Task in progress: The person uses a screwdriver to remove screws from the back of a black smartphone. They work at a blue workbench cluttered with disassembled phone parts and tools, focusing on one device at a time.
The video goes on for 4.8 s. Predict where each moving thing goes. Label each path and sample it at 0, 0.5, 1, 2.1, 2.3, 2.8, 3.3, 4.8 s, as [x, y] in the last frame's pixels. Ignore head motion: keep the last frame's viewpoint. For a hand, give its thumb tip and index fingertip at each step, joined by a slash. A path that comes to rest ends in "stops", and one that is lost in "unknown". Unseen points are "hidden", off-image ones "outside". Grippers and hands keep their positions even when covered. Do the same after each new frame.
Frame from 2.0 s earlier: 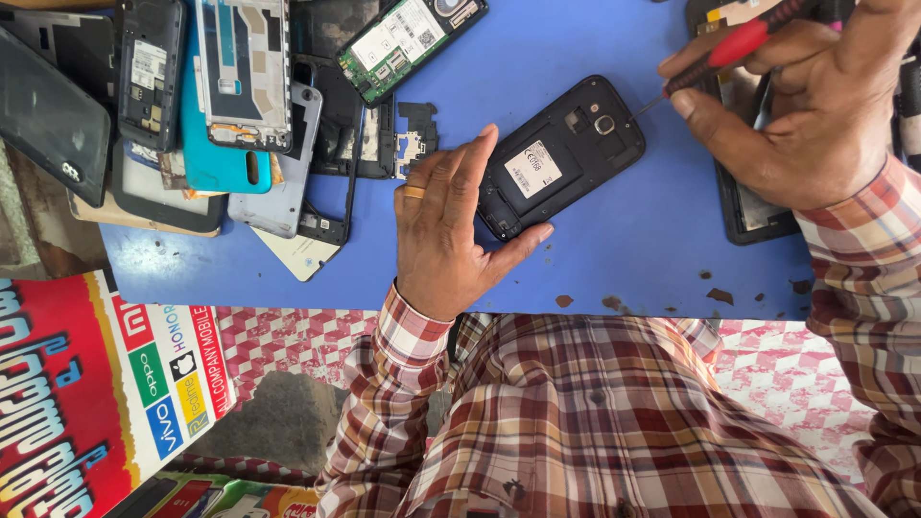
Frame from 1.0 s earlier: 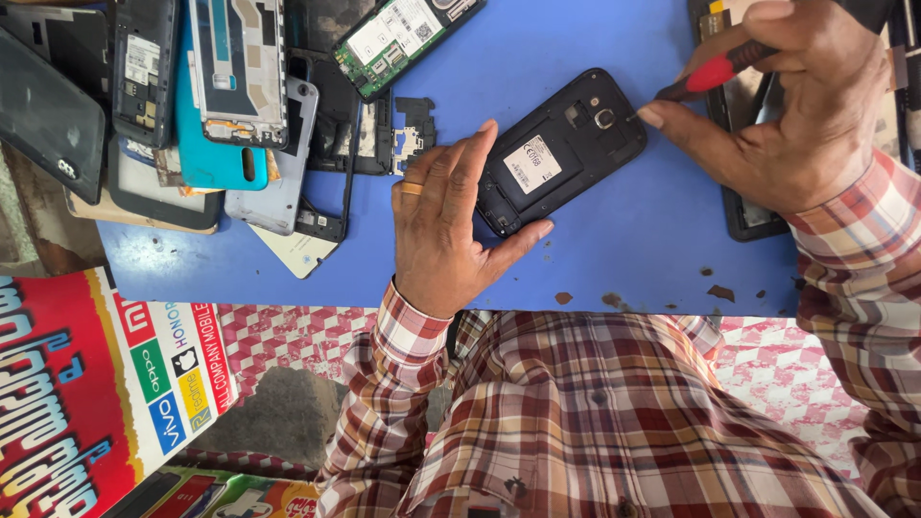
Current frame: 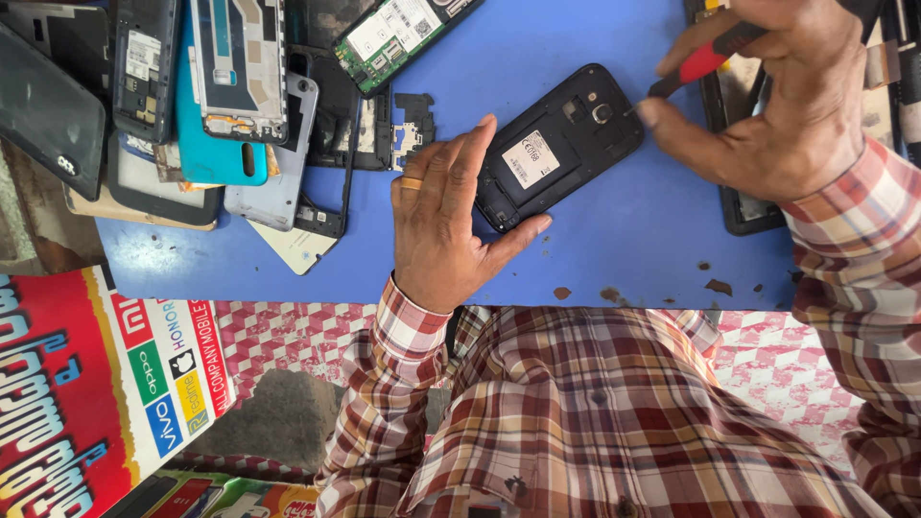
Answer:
red and black screwdriver: [707, 59] [709, 52] [703, 58] [757, 41] [744, 42] [725, 53] [710, 68] [707, 79]
right hand: [655, 101]/[725, 7] [676, 99]/outside [661, 97]/[733, 6] [706, 92]/outside [699, 91]/outside [691, 97]/outside [681, 105]/[766, 14] [683, 106]/[791, 4]

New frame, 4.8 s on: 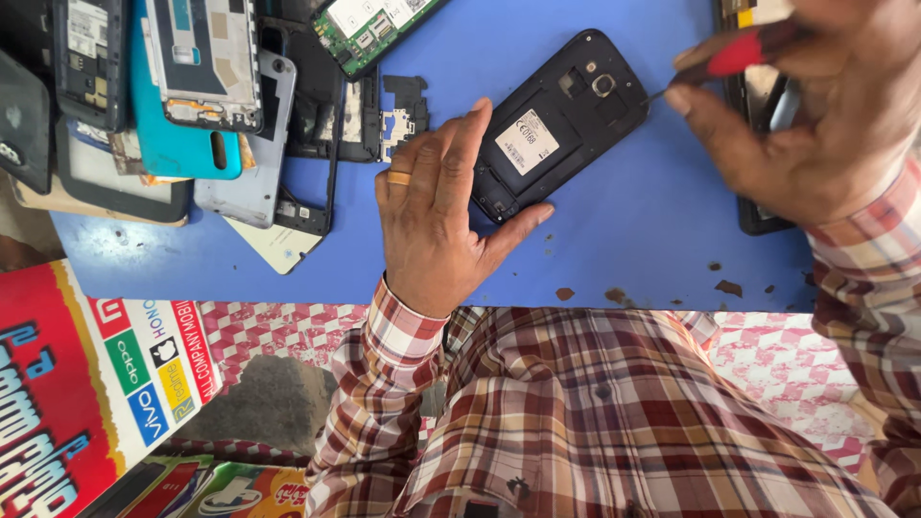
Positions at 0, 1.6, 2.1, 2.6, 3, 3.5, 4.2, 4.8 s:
black smartphone with back cover removed: [554, 128] [571, 119] [554, 143] [554, 143] [554, 143] [535, 183] [518, 169] [497, 160]
red and black screwdriver: [735, 56] hidden hidden [711, 30] [727, 26] [654, 68] [730, 13] [644, 63]
left hand: [556, 210]/[480, 105] [615, 156]/[602, 62] unknown

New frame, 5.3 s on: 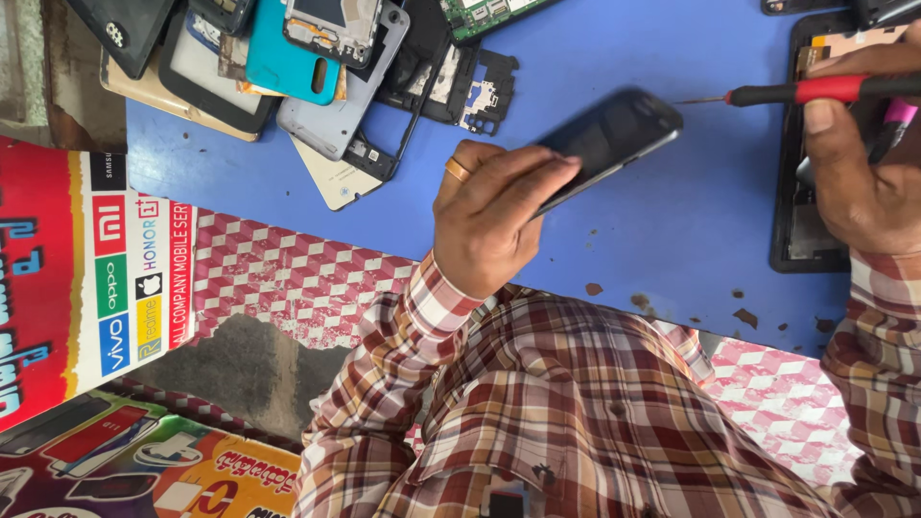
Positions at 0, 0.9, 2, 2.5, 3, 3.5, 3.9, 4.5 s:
black smartphone with back cover removed: [593, 150] [577, 139] [583, 132] [579, 110] [573, 114] [616, 138] [628, 144] [653, 142]
red and black screwdriver: [826, 91] [851, 79] [856, 74] [857, 124] [875, 135] [833, 96] [881, 104] [848, 170]
left hand: [557, 183]/[571, 148] [560, 173]/[550, 108] [556, 167]/[545, 106] [550, 154]/[532, 102] [551, 156]/[530, 88] [613, 186]/[571, 75] [623, 225]/[586, 86] [611, 222]/[596, 98]
right hand: [802, 104]/[850, 50] [827, 86]/[869, 38] [885, 75]/[867, 65] [865, 86]/[847, 86] [866, 88]/[844, 95] [835, 117]/[812, 116] [885, 88]/[877, 75] [816, 169]/[883, 133]

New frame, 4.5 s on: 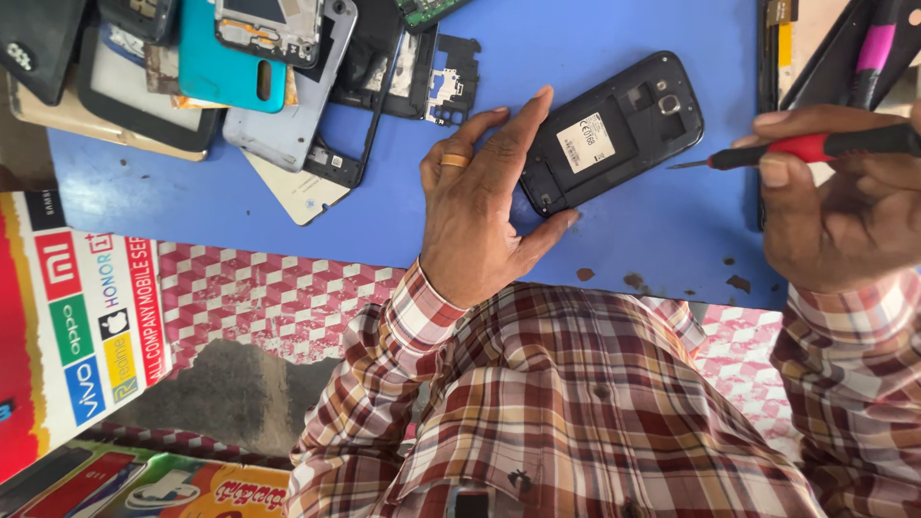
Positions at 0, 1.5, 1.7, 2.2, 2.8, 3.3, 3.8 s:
black smartphone with back cover removed: [609, 134] [629, 138] [630, 135] [626, 137] [623, 137] [623, 134] [486, 264]
red and black screwdriver: [803, 150] [751, 158] [761, 145] [755, 145] [765, 138] [760, 131] [532, 288]
left hand: [575, 218]/[541, 96] [593, 221]/[564, 104] [593, 220]/[563, 102] [591, 221]/[561, 103] [592, 222]/[560, 104] [591, 221]/[559, 103] [588, 151]/[605, 108]
right hand: [772, 149]/[834, 109] [708, 173]/[816, 110] [706, 161]/[851, 100] [704, 166]/[847, 99] [705, 162]/[869, 107] [705, 165]/[844, 93] [628, 176]/[641, 140]

